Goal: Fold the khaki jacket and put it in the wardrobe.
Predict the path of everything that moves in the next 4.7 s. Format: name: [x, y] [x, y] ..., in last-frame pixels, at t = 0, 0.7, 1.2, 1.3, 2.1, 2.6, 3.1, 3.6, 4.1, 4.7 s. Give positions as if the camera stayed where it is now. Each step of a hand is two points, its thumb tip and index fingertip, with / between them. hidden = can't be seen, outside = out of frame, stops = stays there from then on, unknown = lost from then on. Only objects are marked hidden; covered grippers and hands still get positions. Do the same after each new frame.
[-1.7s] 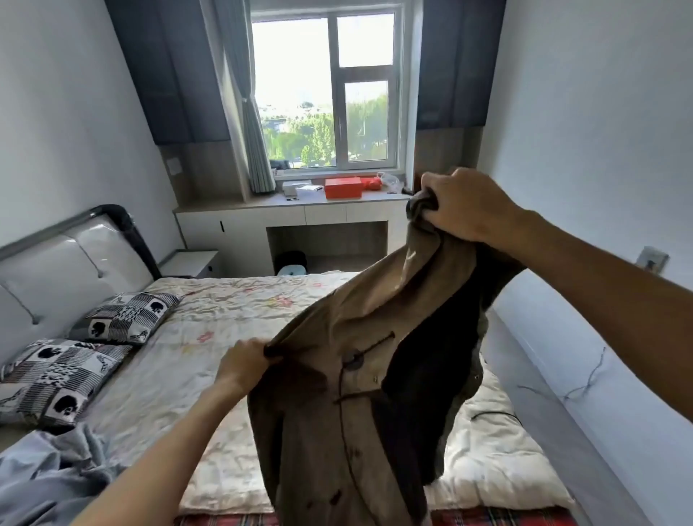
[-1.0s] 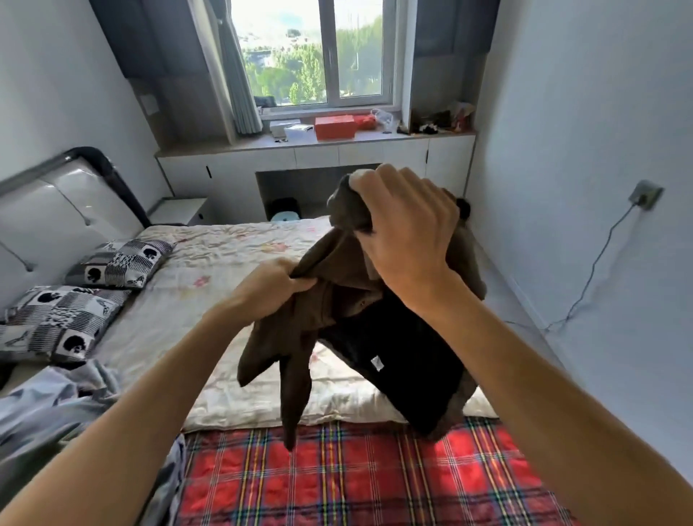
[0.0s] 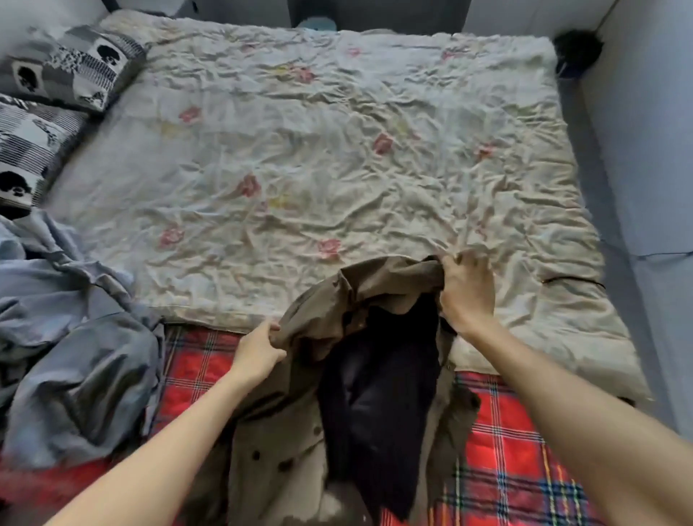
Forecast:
khaki hooded jacket: [352, 401] [354, 373] [339, 376] [339, 371] [328, 371] [334, 378] [330, 386] [324, 389] [383, 368] [373, 345]
left hand: [283, 361]/[280, 334] [212, 435]/[209, 427] [164, 359]/[151, 333] [220, 410]/[199, 390] [319, 422]/[325, 417] [431, 397]/[403, 362] [285, 343]/[294, 352] [308, 338]/[311, 334] [453, 285]/[447, 281] [411, 379]/[403, 356]
right hand: [451, 289]/[448, 269] [286, 412]/[297, 377] [290, 410]/[301, 379] [305, 427]/[311, 394] [449, 421]/[463, 402] [431, 469]/[417, 437] [409, 373]/[426, 364] [470, 319]/[468, 311] [439, 490]/[446, 421] [448, 454]/[451, 432]

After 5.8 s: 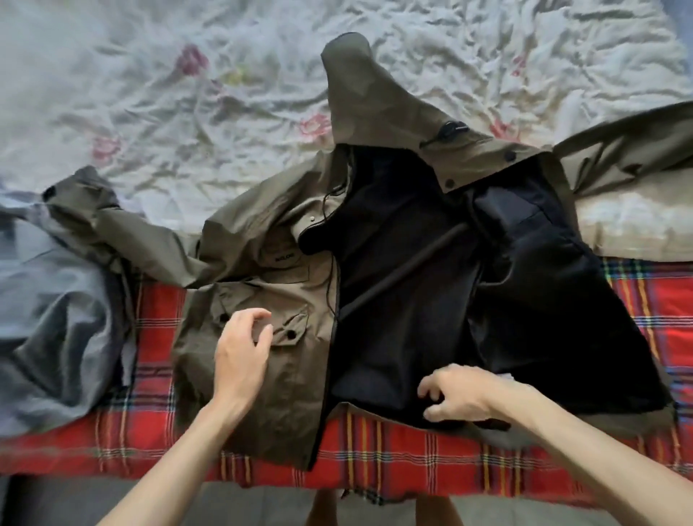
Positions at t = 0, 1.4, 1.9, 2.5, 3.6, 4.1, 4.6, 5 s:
khaki hooded jacket: [379, 287] [370, 178] [375, 225] [360, 253] [364, 264] [370, 274] stops
left hand: [270, 321]/[271, 309] [315, 3]/[286, 6] [221, 317]/[188, 309] [200, 369]/[204, 371] [214, 437]/[228, 430] [224, 468]/[212, 455] [216, 480]/[214, 461] [221, 454]/[215, 454]
right hand: [416, 385]/[409, 369] outside [355, 341]/[352, 315] [394, 465]/[375, 454] [400, 463]/[394, 459] [362, 440]/[382, 460] [357, 454]/[378, 456] [353, 423]/[371, 437]

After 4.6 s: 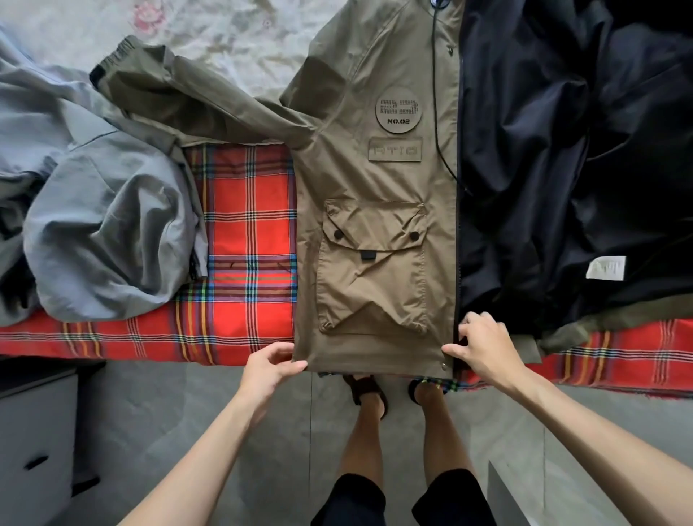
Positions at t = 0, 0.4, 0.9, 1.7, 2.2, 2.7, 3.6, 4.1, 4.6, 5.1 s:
khaki hooded jacket: [466, 168] [463, 171] [459, 168] [425, 133] [406, 119] [441, 158] [450, 156] [450, 143] [450, 147] [449, 152]
left hand: [305, 365]/[301, 349] [305, 345]/[300, 344] [250, 97]/[263, 120] [232, 114]/[228, 89] [64, 41]/[33, 10] [259, 87]/[242, 75] [393, 91]/[389, 57] [395, 82]/[390, 48] [392, 87]/[391, 53] [332, 26]/[328, 51]
right hand: [441, 346]/[463, 348] [440, 317]/[461, 328] [400, 177]/[410, 120] [222, 60]/[228, 73] outside [407, 75]/[427, 54] outside [420, 113]/[425, 119] [399, 170]/[401, 182] [381, 47]/[396, 28]

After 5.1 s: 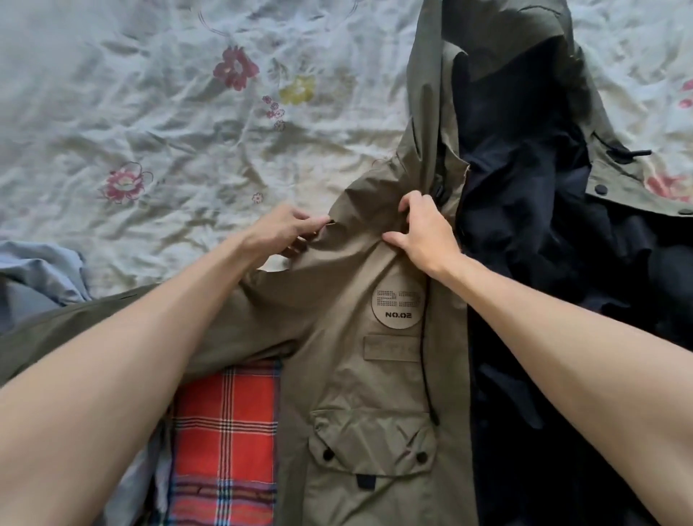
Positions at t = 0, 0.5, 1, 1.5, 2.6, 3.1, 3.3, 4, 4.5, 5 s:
khaki hooded jacket: [460, 331] [453, 327] [452, 331] [448, 327] [468, 358] [470, 382] [467, 389] [472, 404] [470, 355] [546, 407]
left hand: [327, 218]/[323, 240] [340, 259]/[333, 263] [280, 209]/[271, 210] [261, 239]/[239, 247] outside outside outside outside outside/[612, 466] [649, 524]/[604, 454]
right hand: [383, 231]/[400, 210] [389, 236]/[399, 223] [388, 235]/[398, 220] [386, 233]/[390, 196] outside outside outside outside outside outside

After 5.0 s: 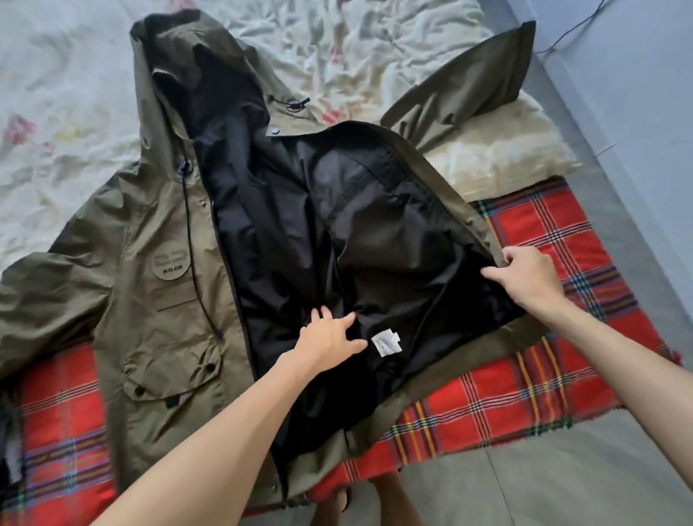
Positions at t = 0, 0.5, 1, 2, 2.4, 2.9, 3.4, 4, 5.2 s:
khaki hooded jacket: [260, 282] [224, 297] [209, 299] [227, 293] [237, 293] [236, 292] [237, 278] [218, 236] [246, 257]
left hand: [366, 341]/[350, 311] [262, 325]/[266, 320] [234, 345]/[257, 335] [266, 441]/[263, 444] [272, 450]/[274, 444] [279, 438]/[270, 431] [215, 179]/[239, 207] [174, 155]/[173, 166] [237, 175]/[217, 158]
right hand: [482, 270]/[516, 277] [270, 469]/[276, 392] [357, 417]/[387, 356] [450, 455]/[434, 438] [430, 422]/[426, 408] [421, 401]/[437, 401] [305, 163]/[308, 151] [315, 126]/[321, 127] [274, 131]/[292, 134]

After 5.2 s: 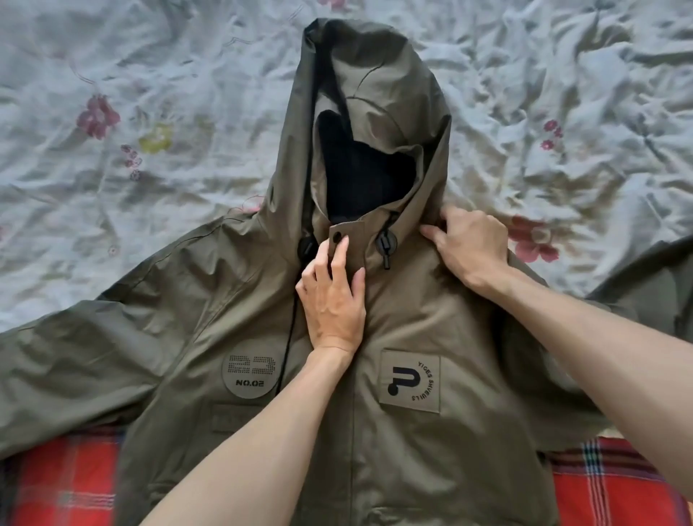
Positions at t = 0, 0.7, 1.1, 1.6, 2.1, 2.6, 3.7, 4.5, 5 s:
khaki hooded jacket: [341, 401] [333, 415] [326, 435] [334, 452] [343, 432] [338, 420] [344, 398] [378, 453] outside
left hand: [357, 270]/[338, 241] [361, 284]/[331, 249] [375, 430]/[348, 374] [370, 437]/[351, 386] [466, 372]/[437, 325] [460, 369]/[434, 321] [413, 264]/[392, 224] [554, 450]/[494, 339] [471, 410]/[484, 378]
right hand: [425, 223]/[445, 229] [480, 397]/[488, 371] [532, 523]/[526, 520] outside [604, 358]/[607, 355] [544, 318]/[578, 275] [492, 250]/[494, 238] outside outside

